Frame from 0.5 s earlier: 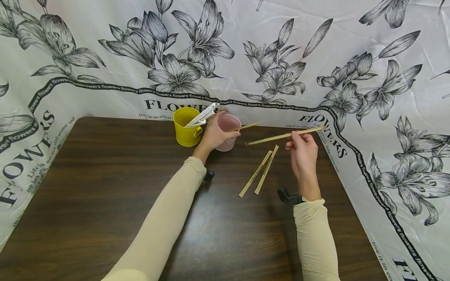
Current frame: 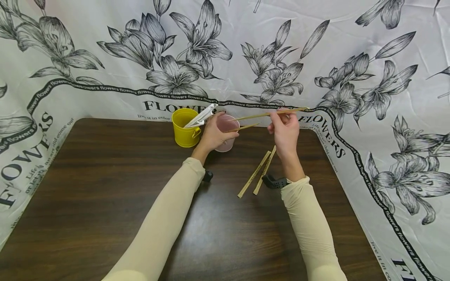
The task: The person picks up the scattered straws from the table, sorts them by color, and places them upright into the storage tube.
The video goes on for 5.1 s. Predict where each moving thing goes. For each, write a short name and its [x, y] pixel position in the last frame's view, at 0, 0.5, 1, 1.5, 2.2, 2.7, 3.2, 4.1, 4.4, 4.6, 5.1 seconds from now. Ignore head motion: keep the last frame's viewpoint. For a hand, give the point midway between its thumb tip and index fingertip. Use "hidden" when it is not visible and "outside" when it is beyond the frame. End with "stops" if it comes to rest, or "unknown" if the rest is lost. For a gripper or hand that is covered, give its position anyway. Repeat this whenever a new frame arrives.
tan paper-wrapped straw: [271, 114] [253, 115] [253, 115] [246, 127] stops
tan paper-wrapped straw: [265, 170] [265, 170] [265, 170] [265, 170] [265, 170] [265, 171] [268, 171] [282, 136] [286, 127] [287, 120] [265, 110]
right hand: [270, 110] [253, 110] [253, 110] [267, 119] [270, 164] [264, 169] [266, 171] [282, 126] [289, 118] [286, 113] [261, 106]

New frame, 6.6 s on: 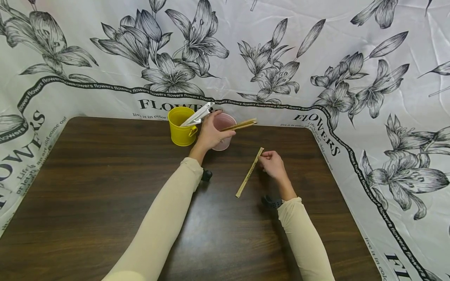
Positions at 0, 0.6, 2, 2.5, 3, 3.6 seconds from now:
tan paper-wrapped straw: [250, 173] [250, 172] [262, 149] [273, 127] [264, 107] [255, 108]
right hand: [256, 156] [249, 170] [262, 144] [271, 122] [259, 104] [248, 105]

